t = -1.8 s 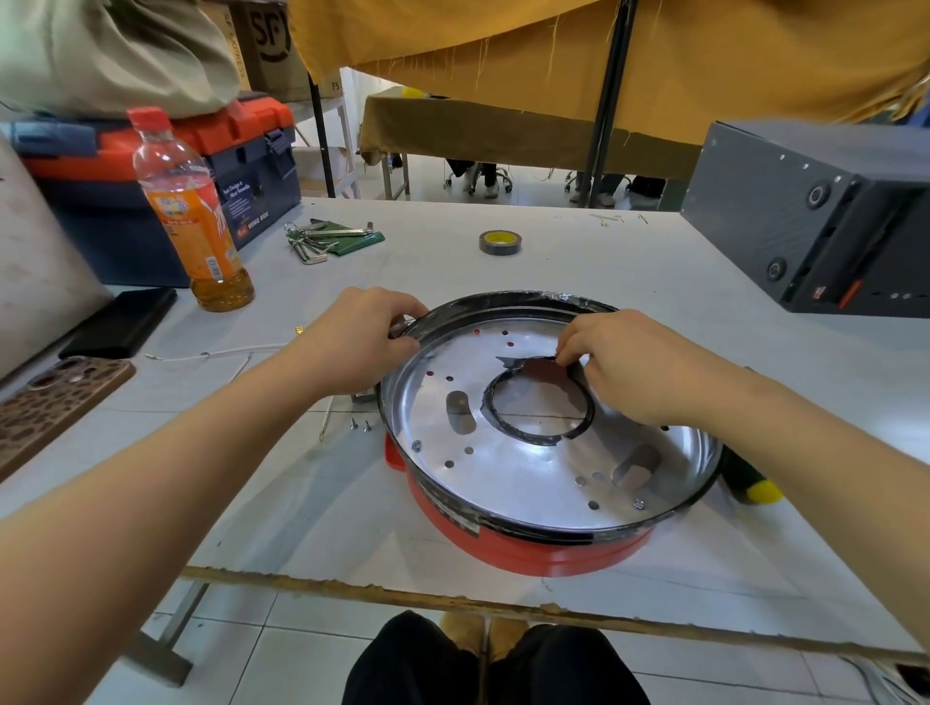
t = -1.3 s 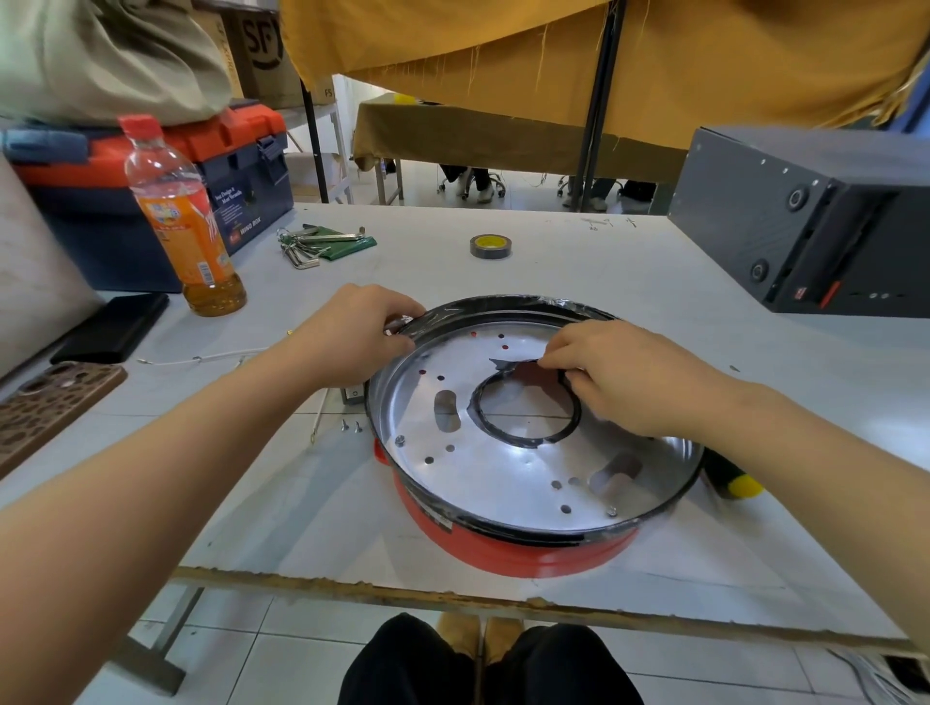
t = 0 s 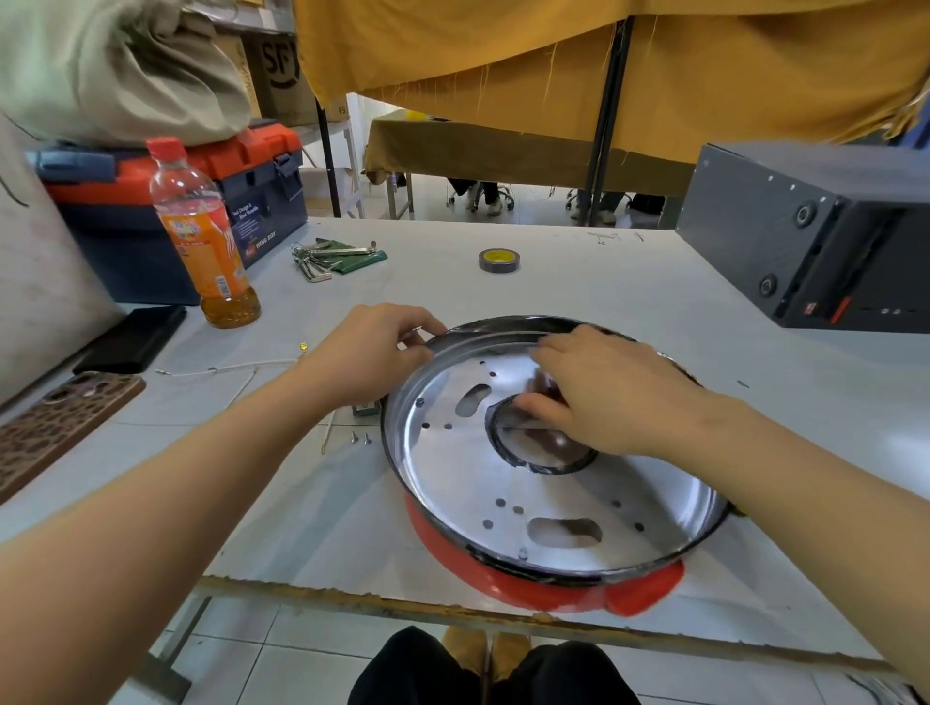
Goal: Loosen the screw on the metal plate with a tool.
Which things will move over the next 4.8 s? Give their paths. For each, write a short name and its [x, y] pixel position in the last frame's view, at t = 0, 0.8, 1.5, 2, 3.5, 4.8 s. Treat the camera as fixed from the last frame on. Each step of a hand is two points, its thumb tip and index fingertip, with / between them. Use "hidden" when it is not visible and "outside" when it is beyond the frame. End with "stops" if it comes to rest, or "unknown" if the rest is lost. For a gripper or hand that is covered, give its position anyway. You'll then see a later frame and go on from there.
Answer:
small metal socket wrench: [414, 340] [413, 361] [418, 379] [418, 380] [425, 389] [424, 389]
left hand: [432, 340]/[449, 326] [426, 361]/[434, 365] [433, 368]/[448, 383] [431, 363]/[444, 383] [399, 353]/[412, 364] [420, 340]/[425, 345]
right hand: [507, 391]/[545, 380] [483, 448]/[481, 350] stops

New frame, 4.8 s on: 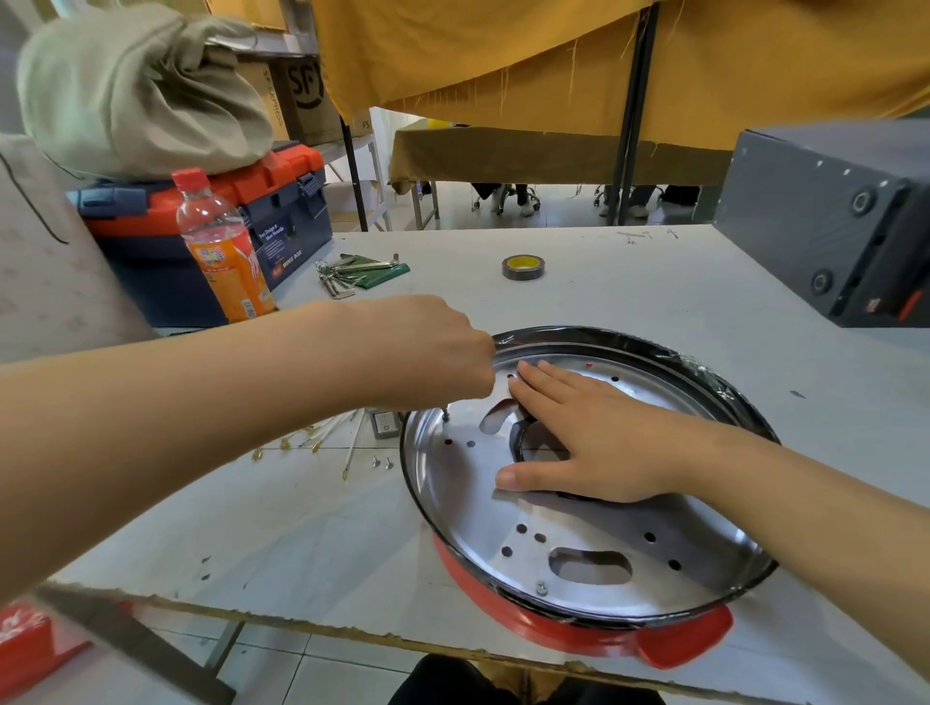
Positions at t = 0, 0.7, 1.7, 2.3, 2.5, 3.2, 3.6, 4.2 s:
left hand: [439, 361]/[445, 365] [444, 360]/[441, 382] [438, 367]/[439, 382] [448, 381]/[435, 390] [454, 386]/[433, 387] [454, 384]/[447, 385] [457, 376]/[427, 378] [454, 380]/[449, 382]

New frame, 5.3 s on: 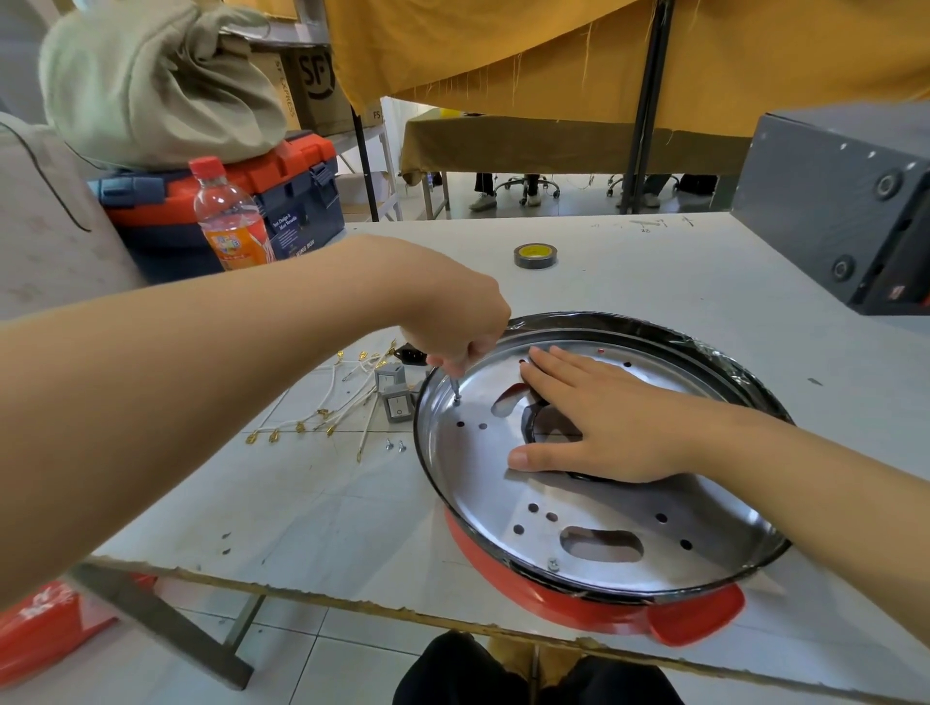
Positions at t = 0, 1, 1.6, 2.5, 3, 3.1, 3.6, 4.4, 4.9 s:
left hand: [469, 360]/[450, 364] [472, 364]/[458, 364] [466, 360]/[444, 364] [461, 376]/[456, 373] [468, 367]/[457, 369] [466, 362]/[455, 367] [456, 373]/[445, 381] [456, 355]/[458, 369] [450, 358]/[427, 363]

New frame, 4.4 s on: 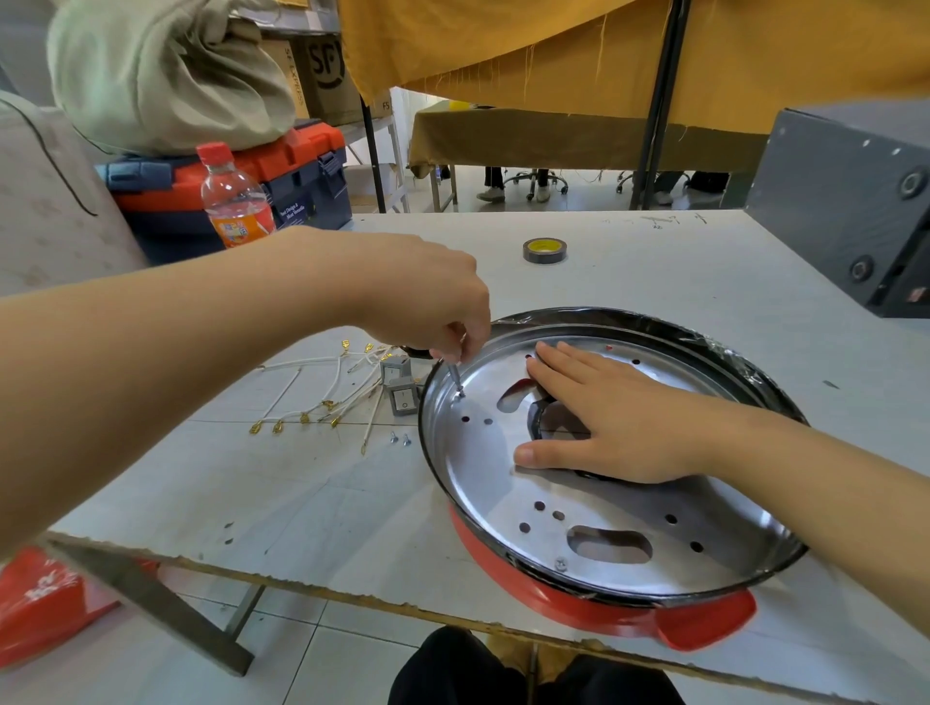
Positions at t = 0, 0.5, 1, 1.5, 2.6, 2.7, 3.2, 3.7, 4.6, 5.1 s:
small metal socket wrench: [456, 376] [455, 377] [454, 376] [451, 384] [455, 388] [450, 382] [419, 345] [362, 413] [363, 383] [430, 361]
small silver screw: [462, 394] [461, 393] [459, 394] [459, 394] [458, 393] hidden hidden hidden [386, 450] [386, 450]
left hand: [464, 349]/[465, 363] [458, 351]/[434, 356] [465, 355]/[435, 347] [463, 368]/[454, 370] [463, 357]/[451, 360] [463, 350]/[453, 352] [434, 360]/[424, 371] [383, 433]/[379, 435] [418, 376]/[405, 402] [441, 377]/[459, 357]
right hand: [522, 455]/[517, 349] [523, 454]/[515, 350] [523, 455]/[515, 349] [520, 454]/[515, 349] [521, 455]/[516, 350] [521, 457]/[516, 350] [521, 456]/[514, 349] [515, 456]/[512, 349] [516, 456]/[515, 349] [572, 503]/[529, 401]

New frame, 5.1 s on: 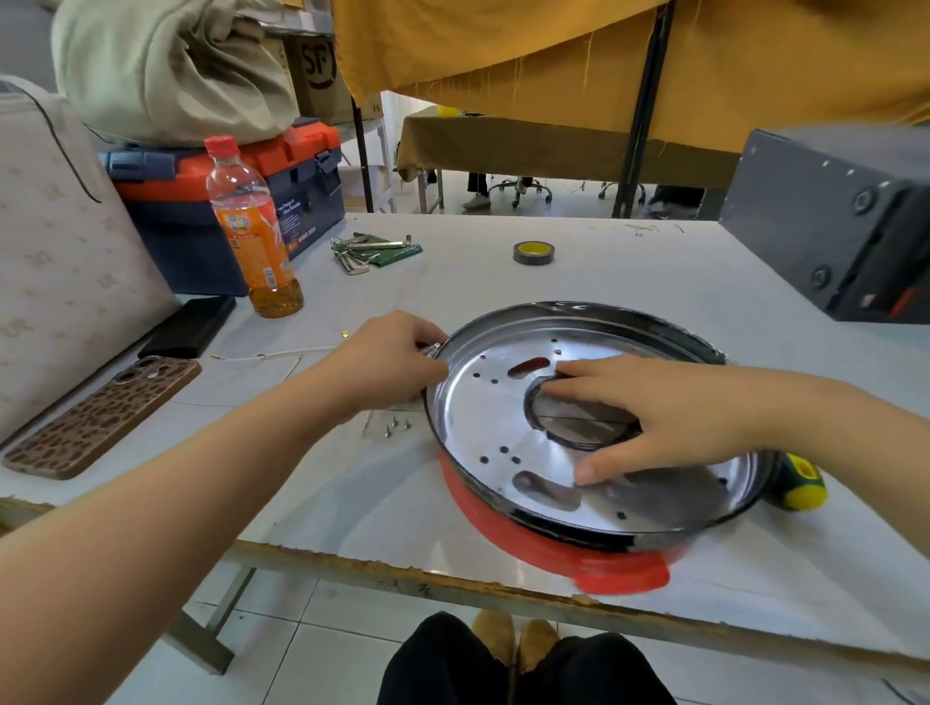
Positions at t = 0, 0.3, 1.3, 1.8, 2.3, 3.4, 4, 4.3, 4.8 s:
round perforated metal pan with red base: [596, 427] [602, 436] [612, 439] stops
small metal socket wrench: [432, 349] [457, 323] [432, 325] [456, 381] [455, 399] stops
left hand: [442, 364]/[458, 346] [483, 329]/[500, 315] [458, 337]/[446, 325] [461, 377]/[471, 377] [461, 390]/[469, 401] [464, 393]/[469, 403] [461, 349]/[455, 365] [450, 354]/[441, 364] [467, 378]/[438, 371]
right hand: [566, 470]/[524, 386] [570, 477]/[532, 363] [539, 450]/[511, 376] [549, 461]/[515, 371] stops

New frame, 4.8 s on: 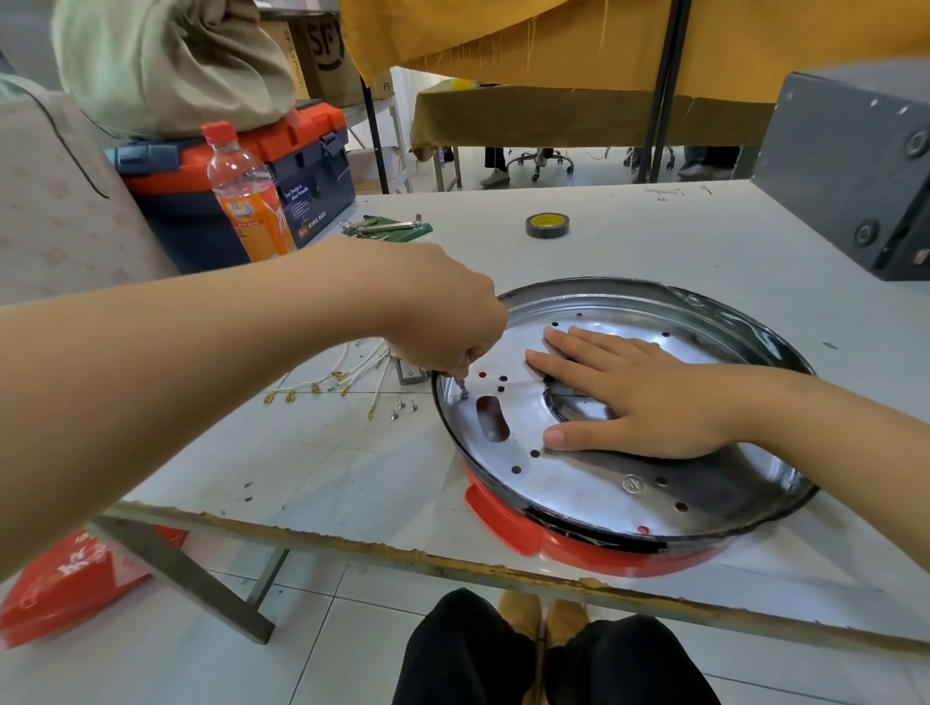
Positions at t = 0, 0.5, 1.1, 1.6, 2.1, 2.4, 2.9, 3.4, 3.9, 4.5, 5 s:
left hand: [470, 358]/[440, 351] [454, 325]/[458, 337] [474, 358]/[458, 357] [464, 355]/[450, 353] [462, 355]/[457, 349] [470, 361]/[440, 350] [457, 352]/[453, 355] [454, 354]/[457, 352] [481, 358]/[440, 348] [479, 372]/[473, 359] [490, 364]/[463, 354]

